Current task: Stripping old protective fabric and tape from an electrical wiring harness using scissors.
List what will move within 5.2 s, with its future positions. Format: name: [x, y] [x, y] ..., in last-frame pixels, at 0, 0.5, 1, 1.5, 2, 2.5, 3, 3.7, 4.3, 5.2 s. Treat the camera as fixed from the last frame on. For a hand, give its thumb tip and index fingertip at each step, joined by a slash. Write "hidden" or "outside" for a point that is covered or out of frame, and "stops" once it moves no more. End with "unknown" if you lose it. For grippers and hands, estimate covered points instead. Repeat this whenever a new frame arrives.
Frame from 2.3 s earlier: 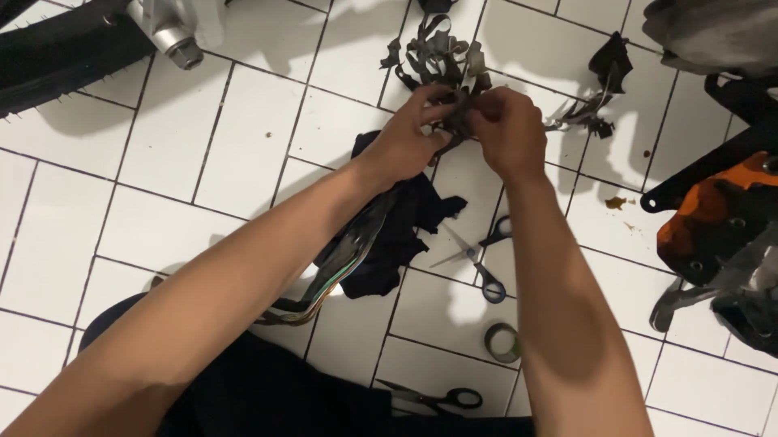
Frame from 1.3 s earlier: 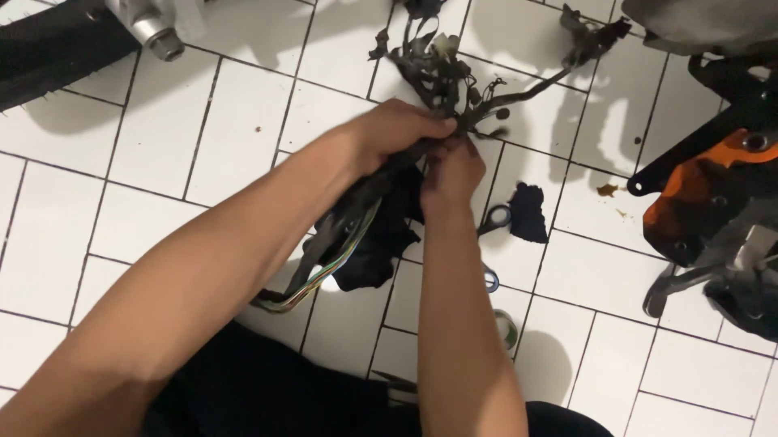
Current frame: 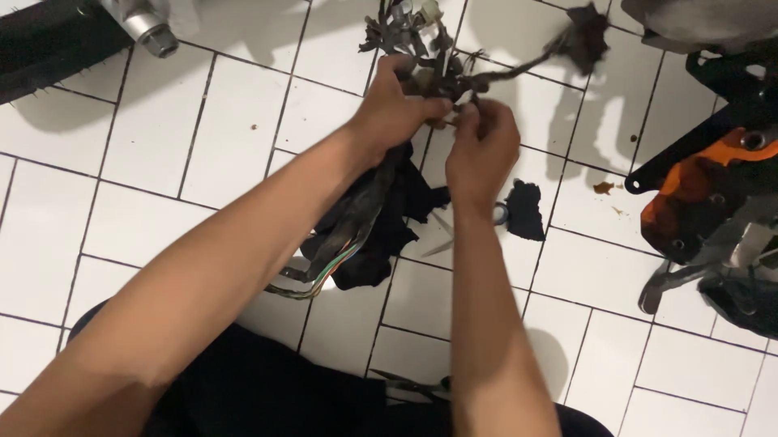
electrical wiring harness: [425, 107] [421, 128] [422, 132] [421, 130] [415, 129] [418, 126] [411, 118] [410, 86] [418, 83] [423, 95]
left hand: [448, 108]/[424, 66] [435, 115]/[433, 130] [431, 138]/[441, 125] [421, 137]/[431, 114] [415, 140]/[424, 124] [420, 128]/[415, 108] [426, 134]/[422, 108] [424, 78]/[431, 88] [435, 89]/[438, 77] [436, 100]/[439, 92]
right hand: [472, 108]/[473, 104] [435, 122]/[425, 121] [467, 123]/[454, 106] [509, 94]/[504, 97] [439, 125]/[442, 121] [452, 98]/[455, 102] [518, 73]/[509, 65] [435, 92]/[454, 70] [460, 82]/[456, 78] [460, 89]/[460, 85]

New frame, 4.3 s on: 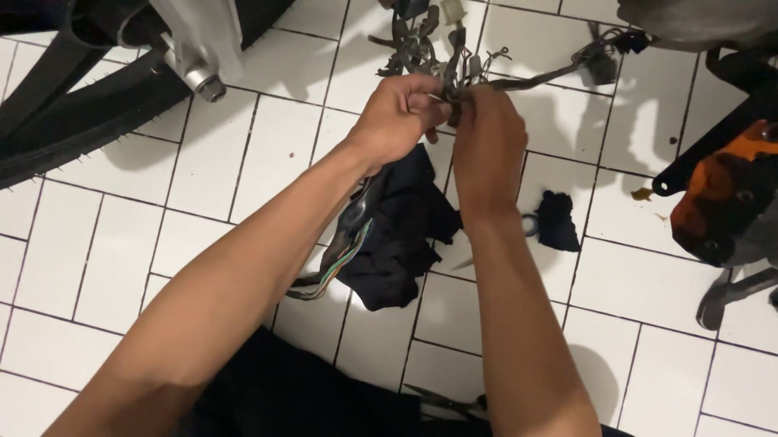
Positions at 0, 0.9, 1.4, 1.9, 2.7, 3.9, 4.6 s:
blue-handled scissors: [517, 240] [517, 240] [517, 240] [517, 240] [517, 240] [505, 256] [501, 256]
left hand: [448, 111]/[452, 99] [453, 121]/[456, 113] [452, 103]/[438, 126] [455, 98]/[449, 117] [451, 95]/[451, 107] [455, 98]/[454, 108] [441, 113]/[445, 97]
right hand: [470, 102]/[466, 99] [479, 108]/[480, 104] [461, 119]/[466, 116] [477, 117]/[475, 110] [462, 155]/[476, 135] [528, 291]/[509, 239] [525, 281]/[522, 250]

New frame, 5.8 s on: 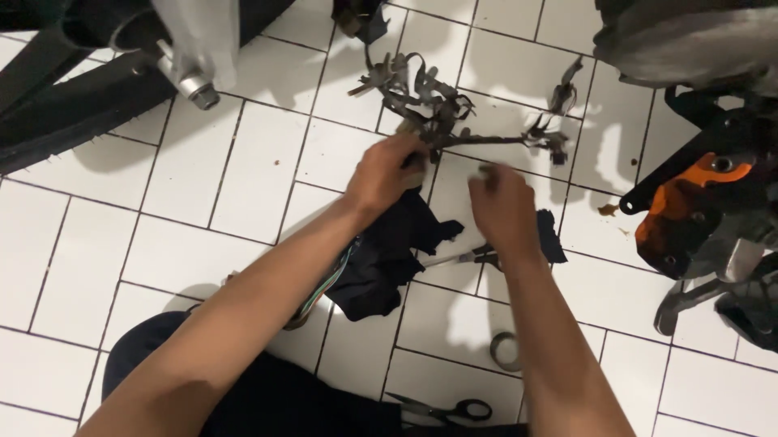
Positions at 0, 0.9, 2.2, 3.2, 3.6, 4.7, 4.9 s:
electrical wiring harness: [416, 148] [398, 163] [425, 182] [416, 182] [425, 185] [431, 175] [429, 178]
left hand: [419, 171]/[425, 149] [335, 225]/[348, 205] [398, 197]/[388, 207] [393, 197]/[399, 213] [394, 202]/[401, 196] [427, 163]/[433, 186] [432, 182]/[444, 177]
right hand: [475, 179]/[482, 169] [433, 236]/[438, 213] [431, 210]/[436, 215] [396, 219]/[396, 236] [456, 177]/[456, 175] [440, 180]/[443, 179] [460, 177]/[459, 177]

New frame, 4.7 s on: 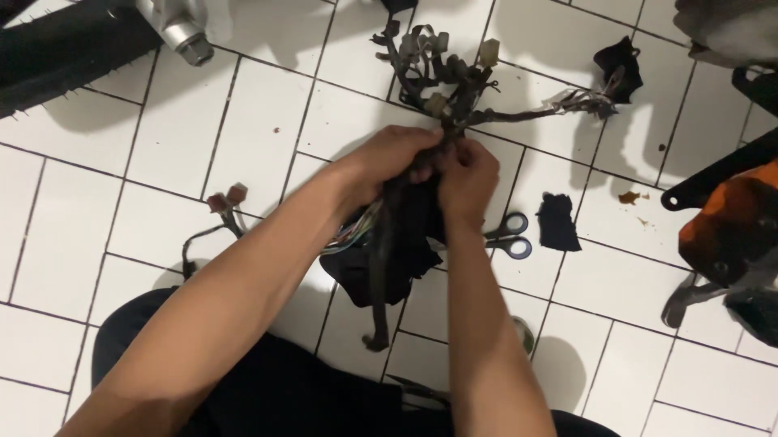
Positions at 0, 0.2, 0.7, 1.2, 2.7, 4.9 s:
large black rag: [395, 243] [395, 243] [395, 243] [395, 243] [395, 243] [301, 284]
curled strip of old black tape: hidden hidden hidden [463, 180] hidden [488, 133]
left hand: [439, 130]/[442, 156] [444, 151]/[456, 147] [441, 154]/[449, 140] [426, 141]/[439, 124] [385, 163]/[390, 153] unknown
right hand: [449, 150]/[452, 149] [474, 148]/[472, 147] [474, 142]/[476, 143] [481, 152]/[485, 144] [442, 144]/[447, 132] [282, 280]/[298, 230]

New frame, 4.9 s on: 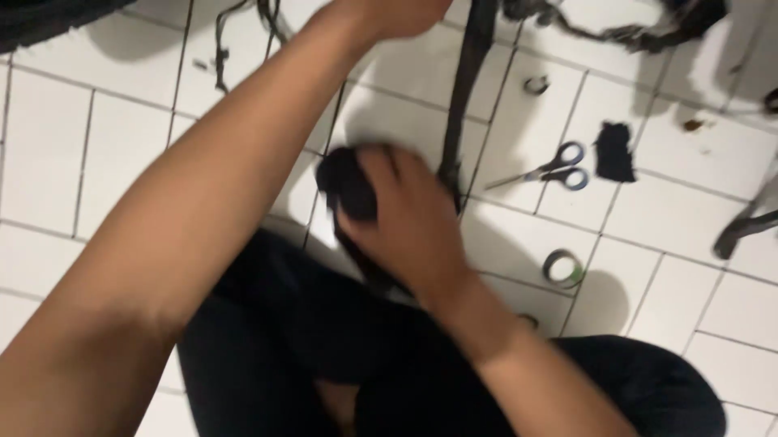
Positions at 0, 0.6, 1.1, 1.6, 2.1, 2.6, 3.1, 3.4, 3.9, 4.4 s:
electrical wiring harness: hidden hidden hidden outside [468, 39] [490, 69] [493, 79] [492, 77] [489, 83] [485, 84]
blue-handled scissors: [547, 172] [547, 172] [547, 172] [547, 172] [566, 132] [567, 133] [523, 100] [525, 109] [526, 113] [459, 157]
large black rag: [365, 206] [464, 255] [398, 243] [455, 256] [434, 219] stops
right hand: [343, 204]/[361, 150] [470, 254]/[452, 208] [393, 237]/[382, 211] [448, 250]/[425, 206] [557, 153]/[576, 132] [544, 159]/[556, 152] [478, 110]/[506, 97] [478, 115]/[502, 102] [480, 116]/[502, 95] [447, 153]/[427, 182]

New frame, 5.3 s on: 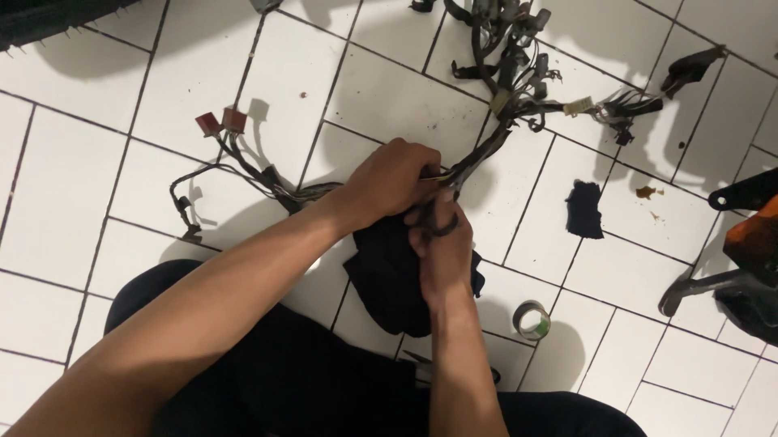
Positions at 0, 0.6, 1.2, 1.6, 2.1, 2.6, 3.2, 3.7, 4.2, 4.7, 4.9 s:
electrical wiring harness: [477, 154] [489, 161] [488, 161] [492, 160] [488, 155] [486, 151] [486, 153] [486, 151] [485, 148] [497, 153] [493, 150]
blue-handled scissors: [447, 204] [448, 199] [458, 193] [464, 190] [477, 186] [482, 184] [485, 186] [473, 204] [469, 207] [484, 204] [482, 204]
left hand: [438, 185]/[428, 181] [435, 184]/[430, 189] [441, 188]/[436, 186] [443, 190]/[435, 185] [433, 193]/[434, 185] [475, 168]/[478, 163] [477, 160]/[475, 158] [472, 149]/[469, 148] [469, 146]/[465, 147] [473, 150]/[474, 144] [478, 150]/[478, 134]
right hand: [450, 187]/[421, 203] [451, 181]/[426, 198] [465, 178]/[436, 194] [468, 174]/[443, 195] [476, 171]/[451, 199] [493, 177]/[447, 193] [512, 186]/[454, 202] [473, 202]/[461, 240] [466, 207]/[442, 235] [489, 203]/[451, 222] [493, 206]/[450, 220]

